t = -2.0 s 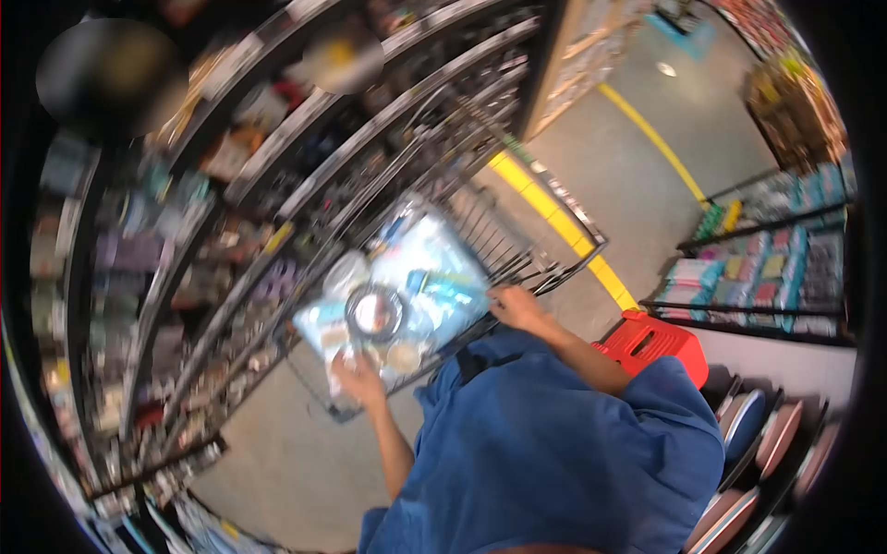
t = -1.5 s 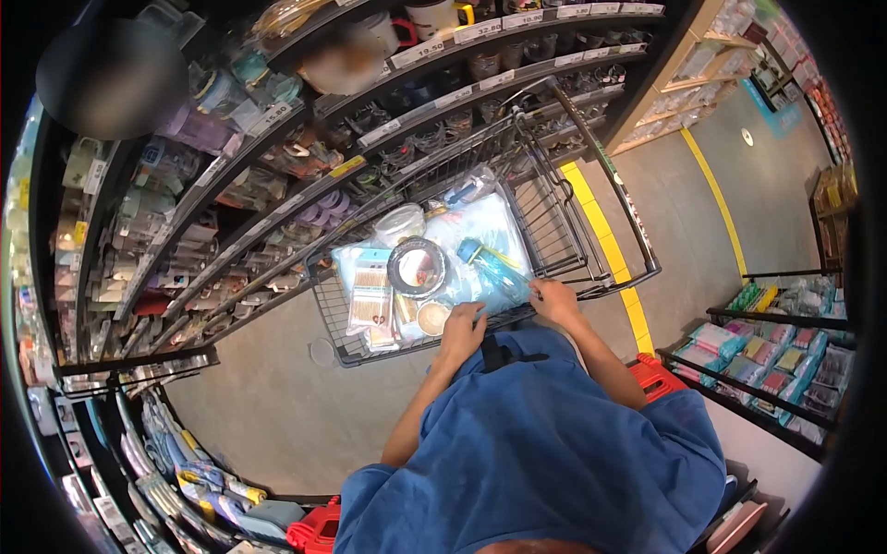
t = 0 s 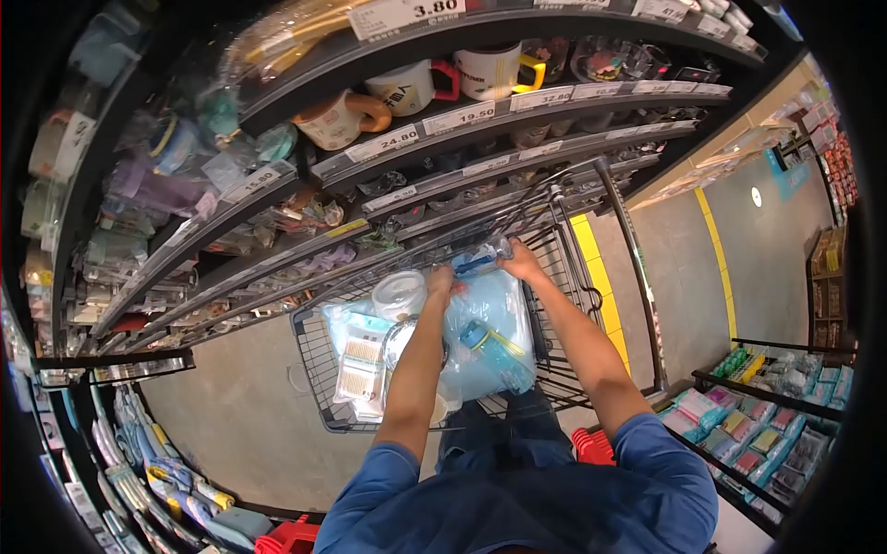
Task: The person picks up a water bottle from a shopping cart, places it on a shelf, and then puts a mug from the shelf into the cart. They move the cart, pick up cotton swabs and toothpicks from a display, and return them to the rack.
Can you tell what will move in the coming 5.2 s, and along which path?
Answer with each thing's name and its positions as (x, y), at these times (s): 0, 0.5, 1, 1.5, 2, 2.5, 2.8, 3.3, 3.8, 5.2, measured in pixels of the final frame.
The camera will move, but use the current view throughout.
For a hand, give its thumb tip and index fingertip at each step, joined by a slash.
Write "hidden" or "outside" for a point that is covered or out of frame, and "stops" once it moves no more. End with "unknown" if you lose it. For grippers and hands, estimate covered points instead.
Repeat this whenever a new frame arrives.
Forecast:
clear water bottle with blue lid: (475, 262) (478, 269) (478, 268) (465, 341) (478, 370) (438, 376) (353, 403) (110, 290) (133, 221) (139, 216)
left hand: (450, 267)/(451, 265) (462, 268)/(468, 269) (469, 252)/(472, 260) (440, 355)/(459, 343) (445, 405)/(465, 354) (449, 441)/(410, 384) (357, 440)/(313, 391) (122, 315)/(97, 295) (142, 248)/(128, 225) (475, 397)/(474, 380)
right hand: (497, 261)/(508, 243) (475, 313)/(483, 283) (490, 252)/(497, 250) (497, 365)/(509, 337) (494, 399)/(491, 354) (461, 424)/(446, 382) (374, 440)/(349, 394) (130, 303)/(96, 265) (146, 239)/(137, 205) (524, 380)/(536, 360)

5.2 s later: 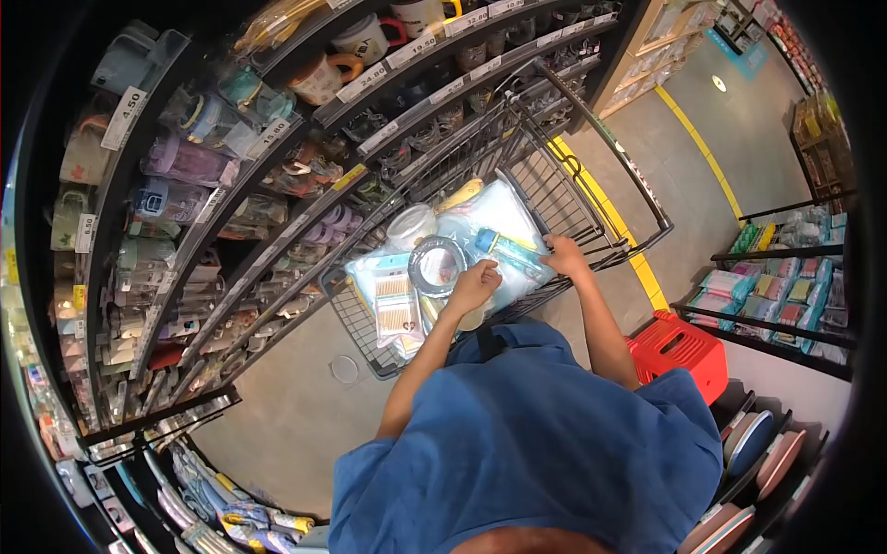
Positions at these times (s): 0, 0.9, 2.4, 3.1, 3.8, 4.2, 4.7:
teal water bottle: (510, 255) (515, 236) hidden (220, 264) stops
white mug: (470, 317) (470, 317) (470, 317) (470, 317) (470, 315) (453, 292) (361, 271)
left hand: (501, 279)/(496, 267) (524, 242)/(504, 241) (222, 258)/(224, 255) (347, 393)/(338, 382) (458, 336)/(452, 314) (448, 315)/(433, 292) (342, 284)/(356, 284)
right hand: (542, 261)/(546, 241) (522, 245)/(529, 235) (231, 266)/(238, 258) (446, 350)/(442, 339) (500, 311)/(491, 294) (481, 283)/(496, 279) (385, 250)/(390, 255)

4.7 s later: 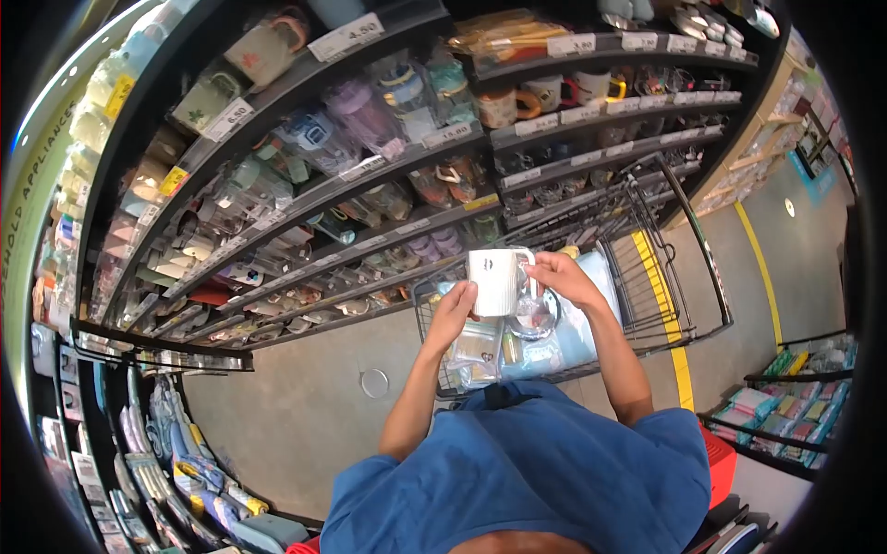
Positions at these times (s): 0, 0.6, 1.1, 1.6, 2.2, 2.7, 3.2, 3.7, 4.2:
black wire shopping cart: (561, 298) (561, 298) (561, 298) (561, 298) (561, 298) (560, 308) (552, 308) (544, 321) (531, 345)
white mug: (493, 283) (396, 256) (273, 25) outside (338, 20) stops
left hand: (474, 287)/(483, 293) (399, 290)/(387, 260) (288, 65)/(241, 31) (323, 22)/(300, 19) (331, 227)/(312, 210) (444, 375)/(429, 369) (439, 385)/(430, 388) (433, 401)/(428, 403) (425, 437)/(421, 438)
right hand: (528, 270)/(527, 277) (433, 238)/(426, 233) outside outside (498, 124)/(492, 106) (577, 356)/(583, 356) (558, 391)/(568, 377) (553, 399)/(561, 391) (540, 428)/(548, 419)

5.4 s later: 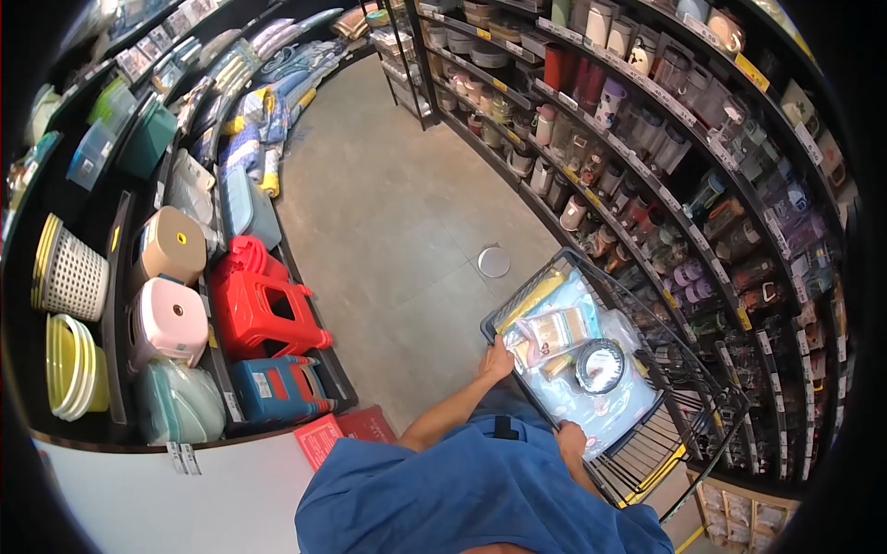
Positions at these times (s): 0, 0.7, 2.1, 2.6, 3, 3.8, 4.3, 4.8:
black wire shopping cart: (607, 381) (601, 341) (537, 260) (512, 225) (492, 203) (459, 178) (449, 160) (444, 142)
left hand: (510, 353)/(502, 340) (513, 308)/(499, 287) (459, 224)/(452, 218) (435, 193)/(432, 191) (419, 177)/(418, 169) (384, 143)/(388, 136) (379, 122)/(385, 117) (376, 106)/(384, 106)
right hand: (553, 430)/(561, 430) (545, 380)/(548, 382) (479, 283)/(487, 292) (465, 252)/(477, 261) (440, 232)/(452, 241) (392, 166)/(401, 174) (385, 141)/(397, 146) (389, 141)/(398, 147)

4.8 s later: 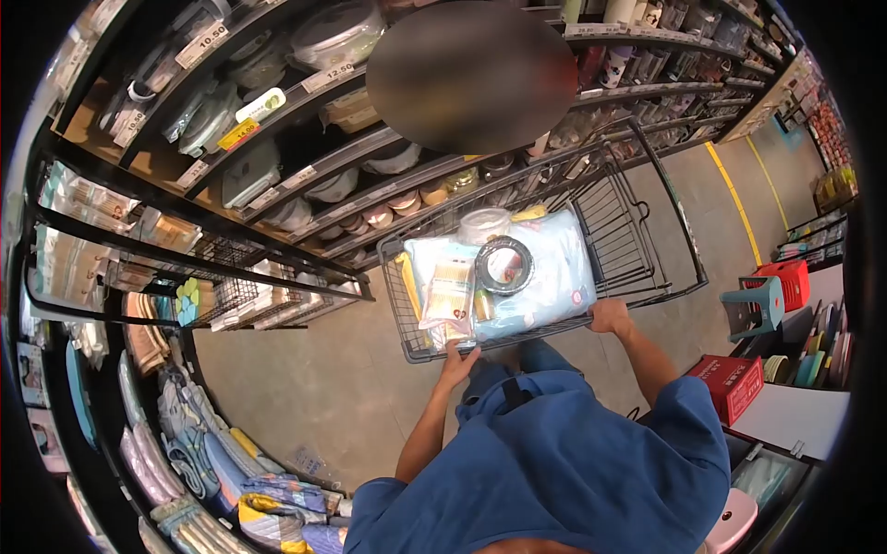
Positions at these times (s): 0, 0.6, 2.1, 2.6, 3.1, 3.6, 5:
black wire shopping cart: (527, 263) (509, 258) (510, 247) stops
clear round food container: (485, 226) (485, 226) (485, 226) (485, 226) (453, 223) (478, 201) hidden
left hand: (479, 349)/(457, 338) (455, 347)/(436, 339) (450, 274)/(438, 267) (448, 239)/(422, 229) (447, 233)/(425, 226) (477, 233)/(454, 208) (477, 155)/(463, 131)
right hand: (592, 326)/(594, 317) (568, 333)/(565, 317) (542, 291)/(545, 275) (485, 228)/(495, 216) (467, 224)/(471, 215) (491, 221)/(502, 189) (552, 152)/(544, 144)

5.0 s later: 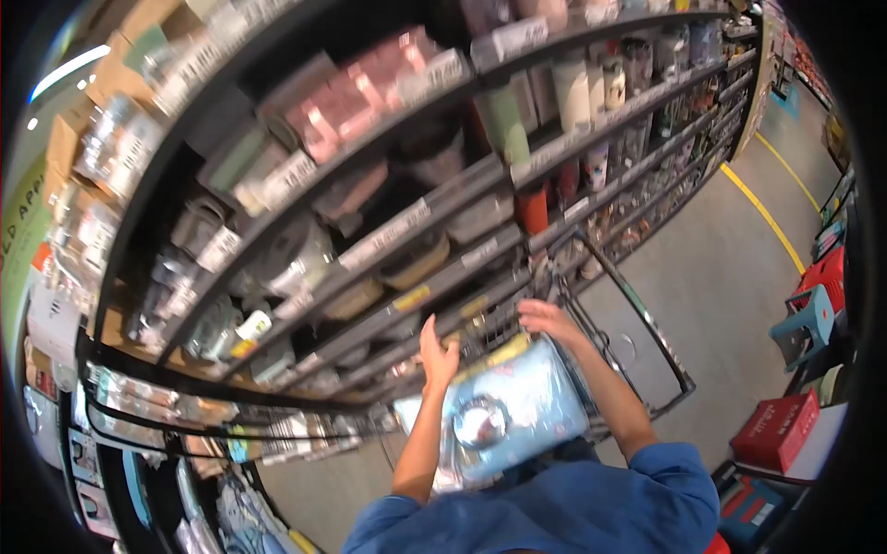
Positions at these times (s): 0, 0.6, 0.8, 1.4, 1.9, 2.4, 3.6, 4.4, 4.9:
black wire shopping cart: (527, 388) (527, 388) (527, 388) (527, 388) (527, 388) (527, 388) (527, 388) (527, 388) (510, 401)
round container with dark lid: (480, 422) (479, 423) (478, 422) (474, 334) (426, 199) (420, 161) (427, 161) (415, 143) hidden
left hand: (451, 340)/(434, 318) (463, 446)/(449, 433) (472, 443)/(463, 427) (459, 380)/(426, 323) (404, 236)/(400, 206) (396, 200)/(382, 167) (398, 178)/(395, 169) (407, 246)/(387, 220) (449, 474)/(445, 465)
right hand: (525, 320)/(521, 304) (511, 433)/(506, 402) (503, 437)/(495, 406) (511, 359)/(517, 308) (450, 214)/(456, 180) (452, 164)/(451, 134) (456, 153)/(454, 144) (468, 198)/(464, 173) (551, 436)/(553, 419)

